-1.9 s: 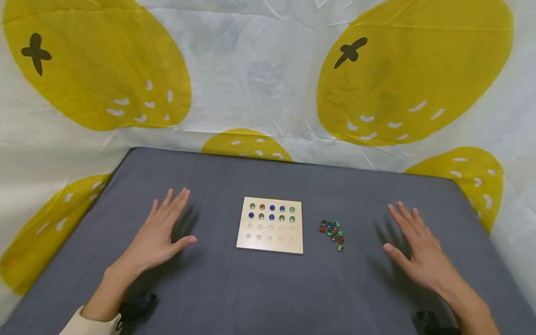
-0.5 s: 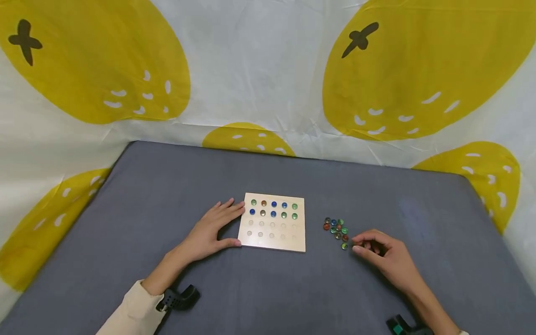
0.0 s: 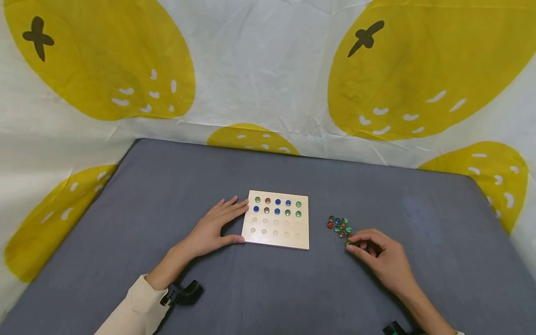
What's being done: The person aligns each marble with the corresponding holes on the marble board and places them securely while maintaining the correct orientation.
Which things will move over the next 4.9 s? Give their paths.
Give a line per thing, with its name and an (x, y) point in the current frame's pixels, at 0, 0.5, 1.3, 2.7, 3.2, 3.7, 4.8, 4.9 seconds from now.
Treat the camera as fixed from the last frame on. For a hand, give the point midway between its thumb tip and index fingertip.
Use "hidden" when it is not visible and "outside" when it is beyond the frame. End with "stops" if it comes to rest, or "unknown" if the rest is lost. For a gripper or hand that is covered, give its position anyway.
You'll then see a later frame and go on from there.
yellow-green glass marble: (348, 245) (348, 246) (347, 247) (301, 221) (277, 214) (261, 214) (256, 220) (256, 220)
right hand: (356, 247) (355, 247) (353, 251) (305, 224) (280, 216) (265, 215) (259, 222) (259, 222)

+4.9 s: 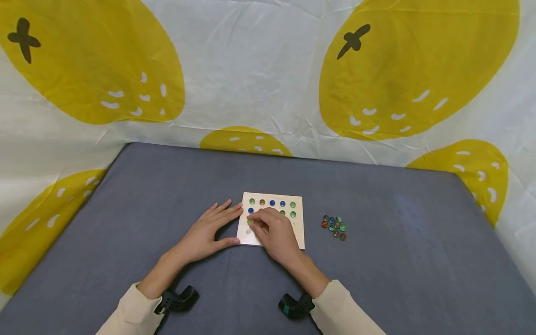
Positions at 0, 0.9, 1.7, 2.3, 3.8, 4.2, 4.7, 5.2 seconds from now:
right hand: (253, 223) (253, 221) (254, 220) (253, 219) (355, 220) (355, 226) (349, 235) (347, 237)

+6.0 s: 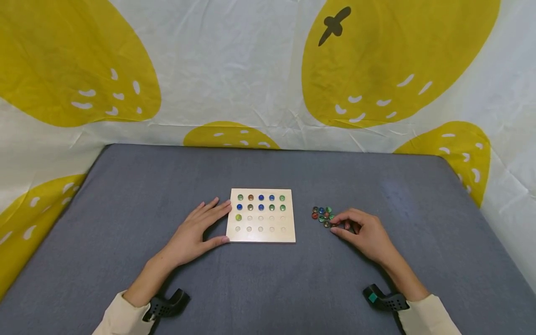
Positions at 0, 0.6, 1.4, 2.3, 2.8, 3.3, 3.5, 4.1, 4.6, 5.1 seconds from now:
red-brown glass marble: (334, 225) (334, 224) (318, 214) (279, 216) (266, 216) (254, 218) (252, 218) stops
right hand: (338, 228) (341, 226) (324, 218) (285, 219) (270, 218) (258, 219) stops

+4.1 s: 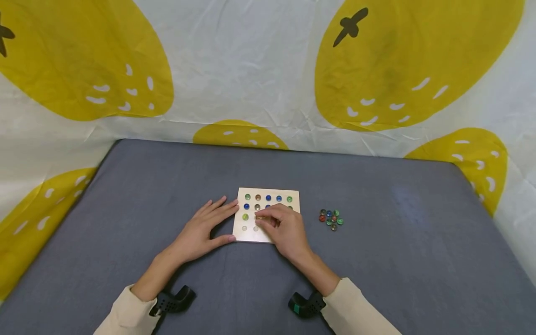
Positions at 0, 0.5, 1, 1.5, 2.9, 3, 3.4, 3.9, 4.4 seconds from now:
right hand: (261, 219) (260, 220) (262, 219) (265, 216) (340, 220) (343, 221) (344, 226) stops

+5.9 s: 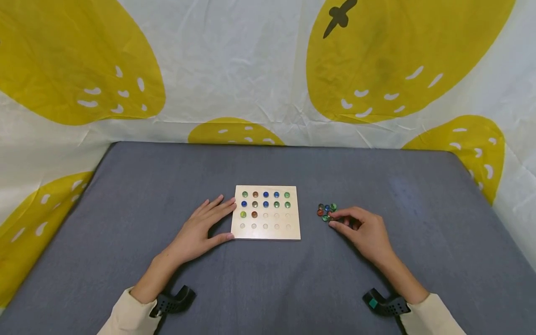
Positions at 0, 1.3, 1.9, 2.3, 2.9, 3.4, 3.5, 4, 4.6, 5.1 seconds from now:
amber glass marble: (332, 220) (337, 210) (319, 204) (293, 205) (272, 213) (269, 215) stops
right hand: (338, 222) (344, 212) (324, 207) (298, 209) (276, 215) (272, 216) stops

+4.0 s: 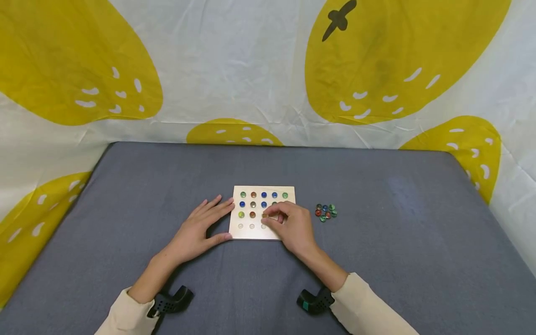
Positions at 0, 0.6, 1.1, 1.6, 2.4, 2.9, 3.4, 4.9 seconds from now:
right hand: (268, 218) (268, 218) (270, 218) (286, 214) (329, 213) (334, 221) (332, 224) (328, 228)

